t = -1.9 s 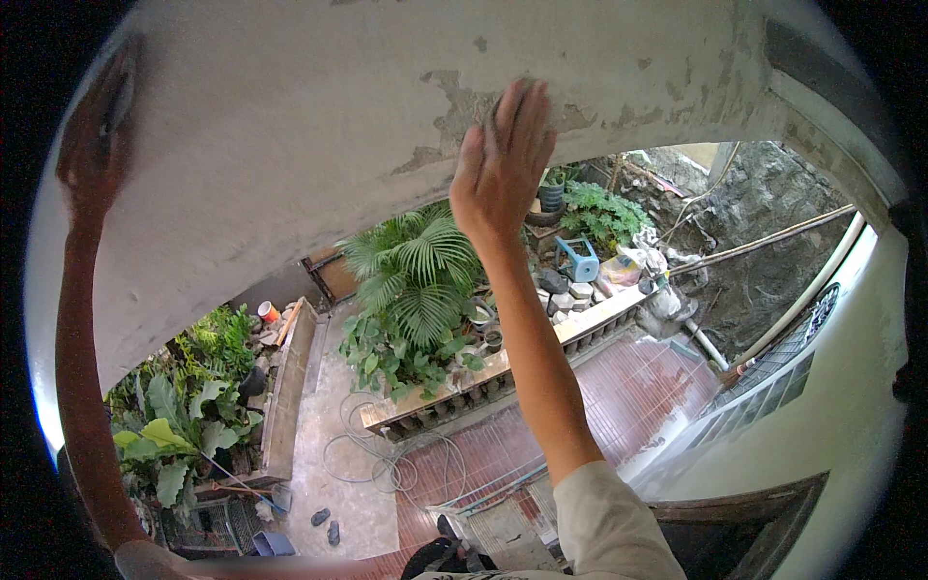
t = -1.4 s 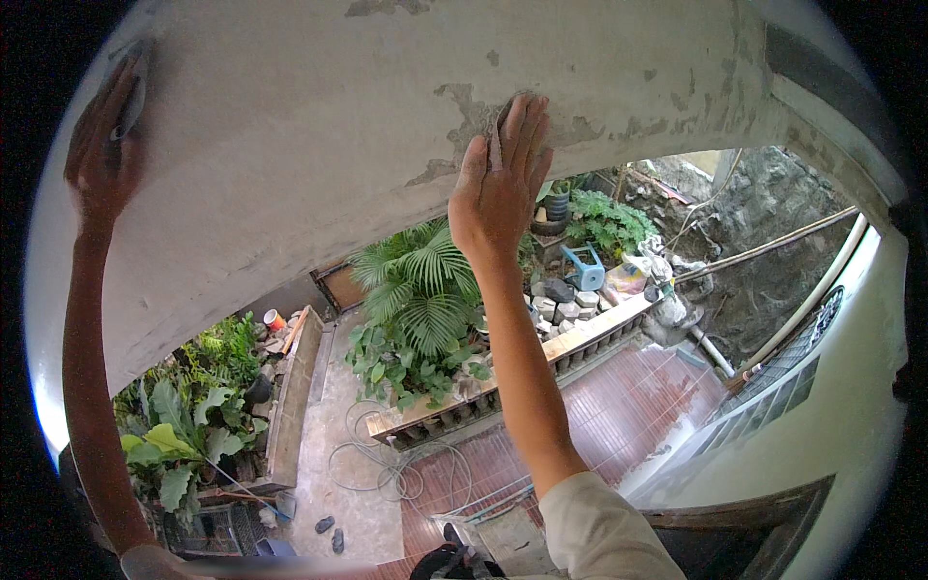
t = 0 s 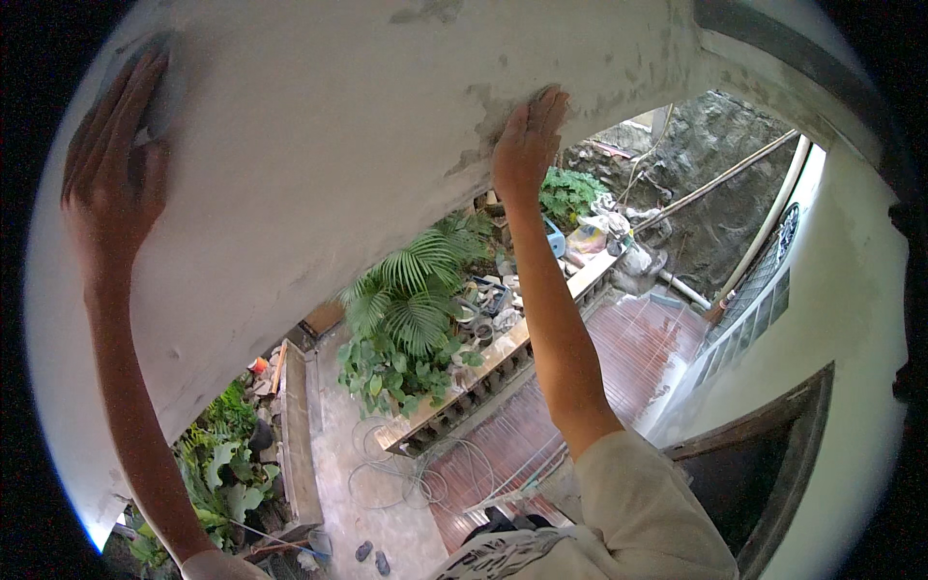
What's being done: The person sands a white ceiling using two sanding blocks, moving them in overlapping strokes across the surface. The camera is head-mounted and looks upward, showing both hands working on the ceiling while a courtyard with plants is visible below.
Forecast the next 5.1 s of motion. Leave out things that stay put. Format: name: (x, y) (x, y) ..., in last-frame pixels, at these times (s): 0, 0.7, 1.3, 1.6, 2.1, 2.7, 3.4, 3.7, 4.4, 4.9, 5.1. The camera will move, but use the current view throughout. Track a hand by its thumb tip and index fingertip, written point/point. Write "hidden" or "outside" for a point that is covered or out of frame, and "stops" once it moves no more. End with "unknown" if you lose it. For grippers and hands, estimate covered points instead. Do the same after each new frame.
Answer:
round blue-grey sanding pad: (154, 87) (172, 99) (184, 105) (182, 106) (177, 104) (169, 89) (151, 102) (152, 106) (142, 112) stops
folded grey-brown sandpaper piece: (541, 107) (519, 138) (453, 168) (455, 156) (473, 145) (513, 129) (552, 108) (542, 107) (558, 89) (527, 83) (557, 72)
left hand: (140, 129)/(160, 69) (159, 144)/(166, 71) (166, 144)/(173, 65) (166, 145)/(174, 65) (164, 140)/(168, 65) (166, 133)/(164, 65) (161, 139)/(167, 73) (153, 145)/(161, 78) (142, 154)/(152, 81) stops
right hand: (498, 123)/(536, 95) (481, 164)/(511, 129) (454, 163)/(463, 111) (451, 177)/(455, 129) (469, 164)/(484, 117) (476, 156)/(501, 115) (524, 130)/(550, 99) (535, 119)/(558, 87) (537, 98)/(561, 69) (504, 111)/(527, 71) (529, 67)/(563, 47)

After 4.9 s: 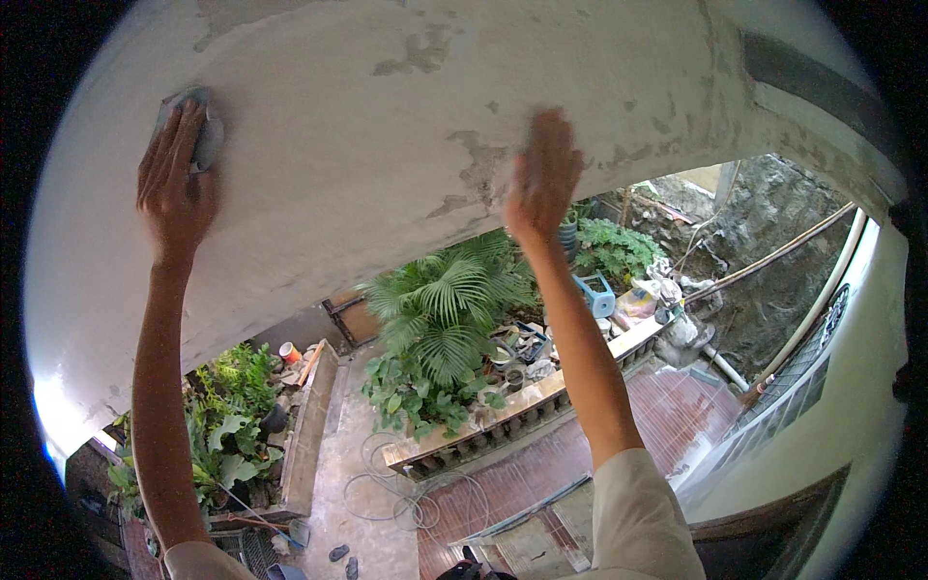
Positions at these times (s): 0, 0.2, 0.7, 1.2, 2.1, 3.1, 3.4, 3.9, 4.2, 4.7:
round blue-grey sanding pad: (196, 129) (196, 126) (201, 125) (209, 120) (258, 143) (281, 317) (280, 318) (253, 165) (257, 121) (250, 117)
folded grey-brown sandpaper piece: (542, 133) (577, 124) (574, 127) (547, 106) (495, 435) (371, 260) (368, 241) (357, 256) (426, 201) (512, 144)
left hand: (196, 159)/(200, 110) (199, 160)/(203, 110) (204, 154)/(207, 107) (218, 150)/(216, 102) (282, 174)/(273, 123) (292, 334)/(298, 311) (292, 337)/(297, 311) (258, 208)/(263, 150) (255, 153)/(265, 90) (251, 154)/(260, 89)
right hand: (517, 161)/(543, 121) (548, 118)/(586, 97) (540, 125)/(583, 108) (509, 114)/(547, 86) (493, 455)/(493, 434) (359, 306)/(358, 259) (346, 298)/(352, 251) (343, 271)/(351, 216) (414, 211)/(446, 160) (482, 162)/(514, 123)

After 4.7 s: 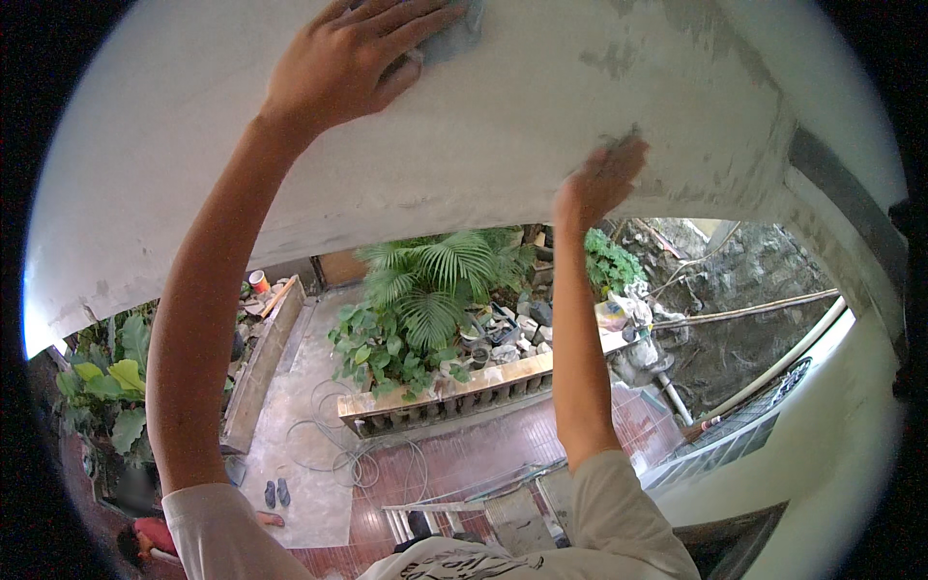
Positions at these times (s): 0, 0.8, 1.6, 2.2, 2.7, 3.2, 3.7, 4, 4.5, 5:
round blue-grey sanding pad: (432, 20) (417, 21) (406, 18) (402, 13) (397, 11) (384, 58) (386, 89) (383, 92) (385, 91) (394, 105)
folded grey-brown sandpaper piece: (616, 154) (573, 144) (604, 163) (636, 174) (606, 190) (655, 182) (622, 192) (622, 193) (590, 161) (632, 74)
left hand: (407, 56)/(464, 1) (397, 64)/(453, 4) (386, 66)/(439, 5) (385, 59)/(434, 8) (373, 57)/(425, 4) (385, 97)/(426, 40) (380, 131)/(418, 72) (382, 134)/(418, 73) (383, 136)/(420, 73) (402, 155)/(429, 90)
right hand: (587, 158)/(622, 136) (564, 164)/(592, 131) (575, 168)/(611, 142) (600, 180)/(630, 165) (598, 186)/(627, 164) (618, 198)/(646, 178) (609, 195)/(632, 176) (599, 192)/(623, 168) (564, 168)/(596, 137) (577, 77)/(613, 48)

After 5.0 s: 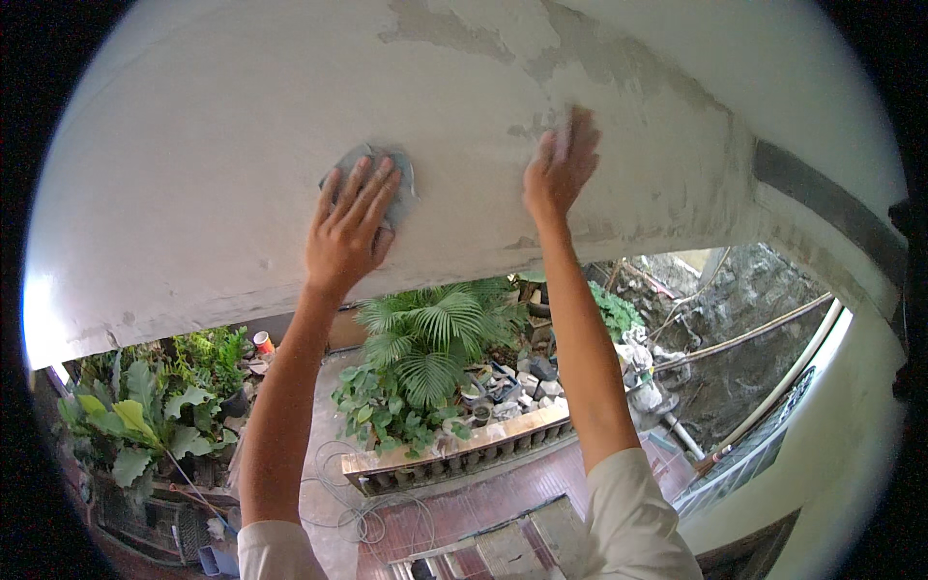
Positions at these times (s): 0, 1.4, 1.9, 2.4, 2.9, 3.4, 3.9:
round blue-grey sanding pad: (371, 186) hidden (399, 223) (398, 222) (395, 221) stops
folded grey-brown sandpaper piece: (570, 132) (499, 73) (523, 62) (517, 44) (506, 47) (422, 58) (514, 45)
right hand: (523, 143)/(551, 111) (485, 84)/(504, 42) (499, 70)/(523, 33) (488, 69)/(510, 29) (466, 60)/(493, 21) (420, 84)/(426, 37) (478, 59)/(505, 24)

